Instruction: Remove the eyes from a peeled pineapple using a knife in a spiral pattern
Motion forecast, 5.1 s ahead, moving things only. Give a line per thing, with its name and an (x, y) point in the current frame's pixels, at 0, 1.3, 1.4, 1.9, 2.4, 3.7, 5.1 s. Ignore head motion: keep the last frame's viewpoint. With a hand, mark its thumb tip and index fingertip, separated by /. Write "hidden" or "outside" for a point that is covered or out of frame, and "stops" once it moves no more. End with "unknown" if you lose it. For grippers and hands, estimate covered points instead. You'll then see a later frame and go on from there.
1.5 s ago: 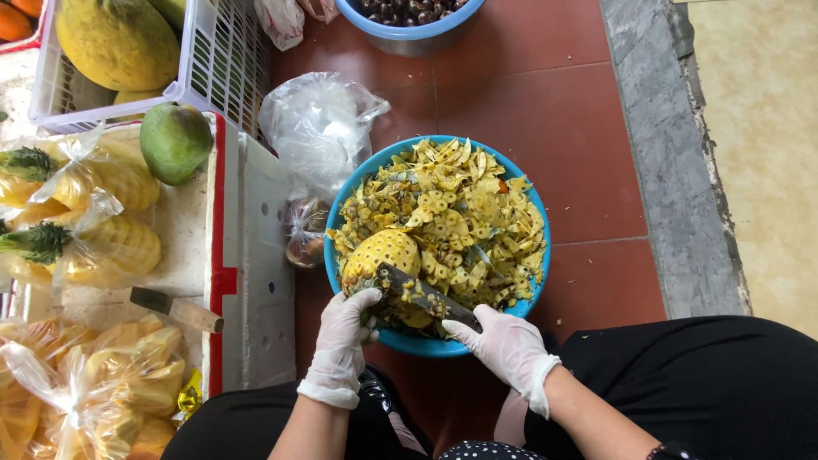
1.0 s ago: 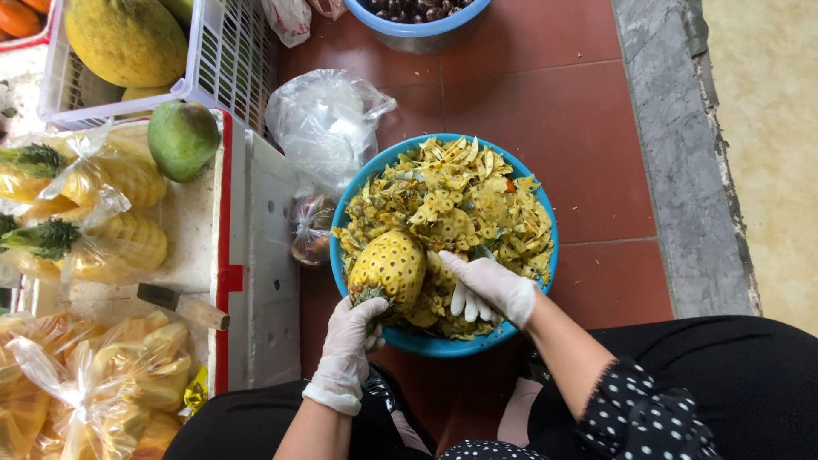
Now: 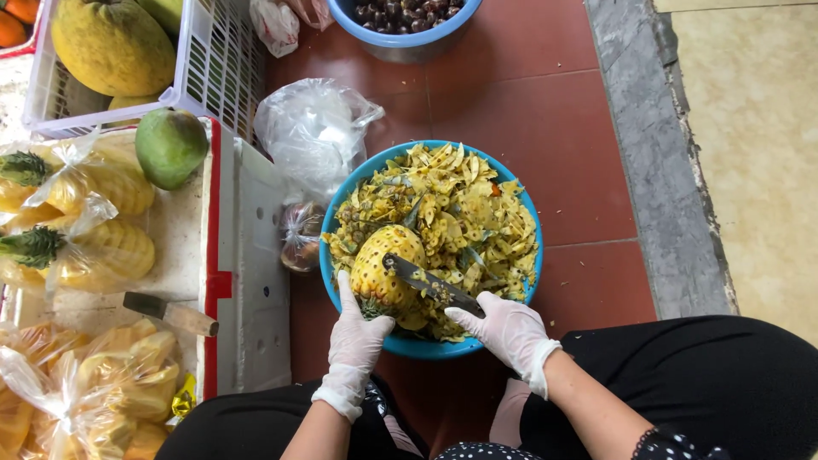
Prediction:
large dark-bladed knife: (447, 293) (430, 256) (419, 243) (444, 271) (426, 266) (437, 260) (425, 257)
left hand: (388, 323)/(337, 270) (380, 327)/(337, 272) (379, 328)/(336, 273) (377, 328)/(337, 264) (381, 323)/(341, 270) (376, 330)/(343, 267) (399, 316)/(356, 291)
right hand: (449, 310)/(485, 318) (426, 262)/(459, 294) (415, 248)/(450, 293) (448, 288)/(478, 317) (422, 281)/(457, 290) (431, 263)/(468, 302) (421, 271)/(458, 293)

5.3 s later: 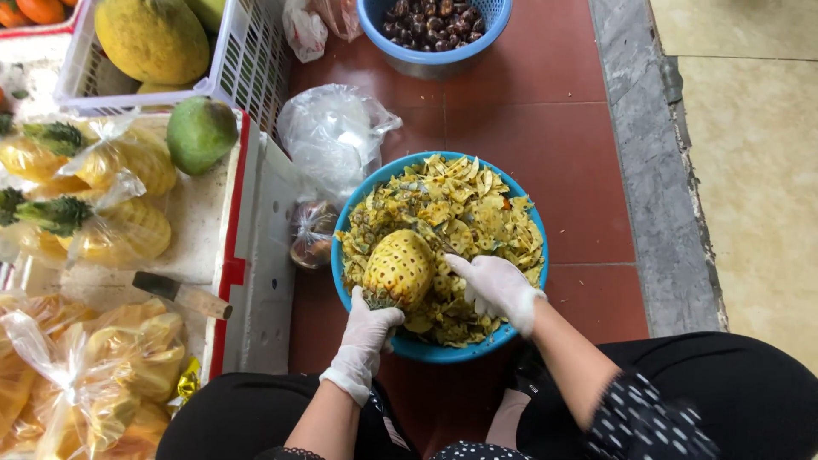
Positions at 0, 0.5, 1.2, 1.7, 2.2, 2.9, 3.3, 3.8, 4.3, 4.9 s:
large dark-bladed knife: (452, 252) (432, 263) (444, 258) (439, 262) (444, 278) (438, 245) (445, 277) (450, 266) (453, 242) (445, 290)
left hand: (407, 317)/(366, 289) (403, 313)/(378, 290) (398, 305)/(381, 297) (397, 304)/(383, 300) (398, 306)/(382, 302) (400, 313)/(381, 297) (397, 315)/(366, 280) (391, 320)/(352, 278) (390, 322)/(351, 272) (396, 316)/(352, 265)
right hand: (440, 261)/(471, 303) (428, 279)/(463, 291) (447, 260)/(465, 316) (437, 273)/(459, 292) (442, 292)/(469, 306) (431, 251)/(461, 282) (457, 297)/(463, 298) (446, 274)/(477, 296) (449, 241)/(452, 298) (440, 305)/(476, 315)

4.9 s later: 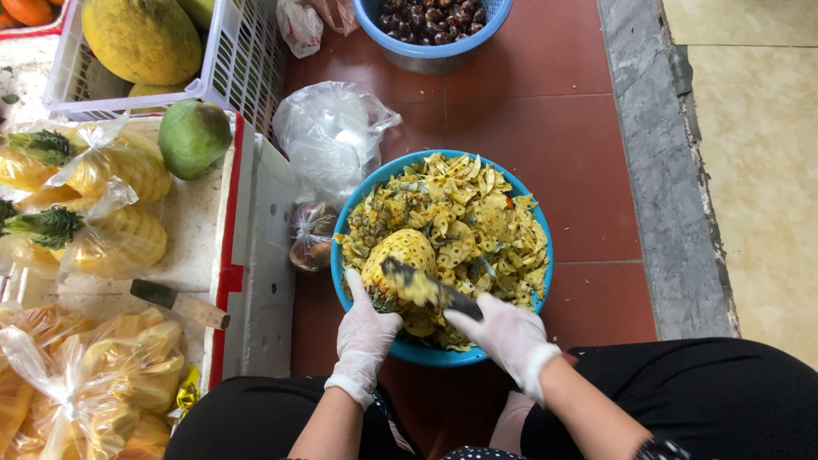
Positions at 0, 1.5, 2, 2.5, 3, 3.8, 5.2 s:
large dark-bladed knife: (447, 296) (467, 263) (458, 309) (462, 301) (452, 284) (444, 255) (442, 262)
right hand: (442, 312)/(480, 321) (457, 248)/(456, 302) (453, 325)/(490, 325) (466, 322)/(494, 322) (452, 301)/(484, 308) (438, 260)/(467, 305) (439, 277)/(470, 297)

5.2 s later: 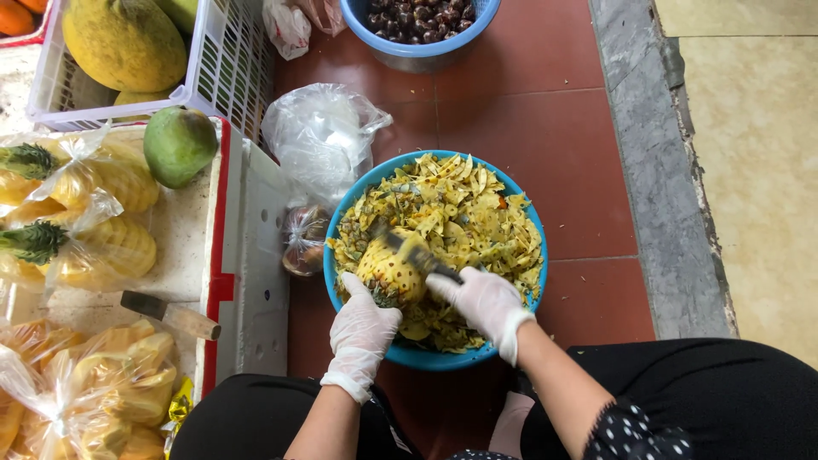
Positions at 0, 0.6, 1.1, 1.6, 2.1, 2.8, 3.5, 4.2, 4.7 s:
large dark-bladed knife: (432, 264) (438, 257) (444, 282) (446, 314) (431, 275) (467, 301) (488, 264) (538, 265) (574, 282)
left hand: (390, 314)/(344, 275) (391, 317)/(344, 276) (389, 319)/(344, 278) (391, 311)/(359, 286) (393, 315)/(353, 284) (391, 312)/(363, 291) (396, 313)/(368, 293) (392, 313)/(363, 293) (390, 305)/(371, 284)
right hand: (429, 281)/(461, 299) (432, 269)/(466, 295) (461, 313)/(463, 303) (446, 328)/(474, 341) (428, 289)/(460, 305) (459, 297)/(463, 345) (489, 250)/(474, 299) (539, 262)/(541, 288) (579, 282)/(589, 302)

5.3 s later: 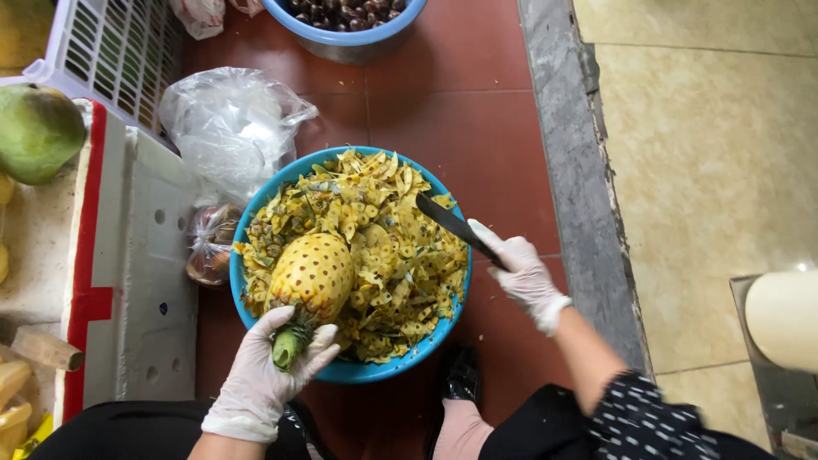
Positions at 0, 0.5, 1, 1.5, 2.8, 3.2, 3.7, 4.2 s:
peeled pineapple with green stem: (311, 282) (313, 280) (318, 285) (336, 246) (331, 281) (322, 267) (325, 274) (308, 267)
large dark-bladed knife: (470, 235) (518, 265) (545, 249) (429, 322) (400, 274) (421, 305) (414, 295) (387, 318)
left hand: (291, 312)/(312, 308) (312, 319)/(316, 324) (324, 353)/(325, 322) (340, 331)/(317, 254) (334, 355)/(319, 292) (319, 353)/(315, 288) (322, 362)/(299, 276) (312, 353)/(254, 278)
right hand: (497, 270)/(474, 224) (540, 300)/(520, 256) (525, 271)/(509, 249) (428, 354)/(455, 300) (390, 300)/(420, 302) (414, 334)/(442, 319) (412, 329)/(425, 331) (380, 351)/(422, 322)

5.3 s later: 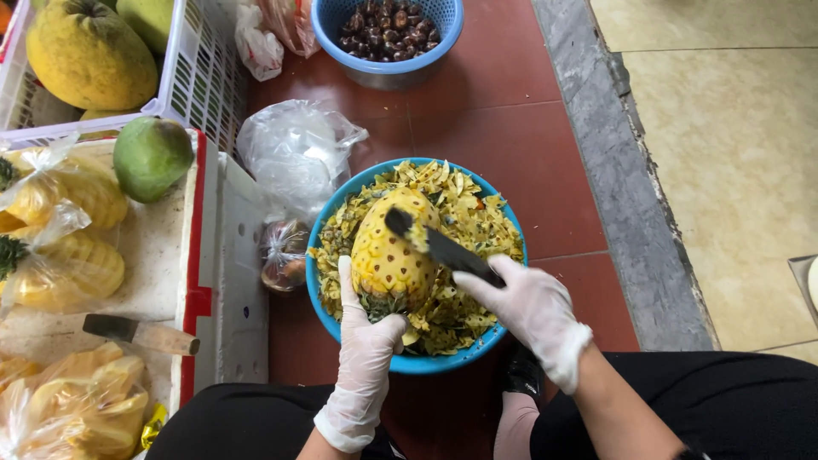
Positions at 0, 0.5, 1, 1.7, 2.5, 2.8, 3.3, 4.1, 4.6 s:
peeled pineapple with green stem: (394, 254) (414, 273) (384, 275) (391, 266) (395, 264) (405, 267) (396, 258) (392, 262) (391, 254)
large dark-bladed knife: (460, 259) (461, 227) (472, 279) (472, 286) (463, 277) (481, 226) (445, 293) (434, 233) (444, 305)
left hand: (403, 326)/(341, 260) (411, 344)/(358, 265) (385, 346)/(332, 277) (391, 342)/(339, 268) (396, 334)/(356, 267) (400, 337)/(354, 267) (397, 332)/(344, 268) (396, 330)/(337, 259) (404, 307)/(336, 254)
right hand: (457, 276)/(485, 285) (461, 239)/(480, 272) (472, 283)/(472, 322) (474, 306)/(498, 313) (463, 296)/(492, 298) (482, 235)/(482, 279) (446, 316)/(479, 306) (436, 255)/(457, 279) (443, 328)/(475, 310)

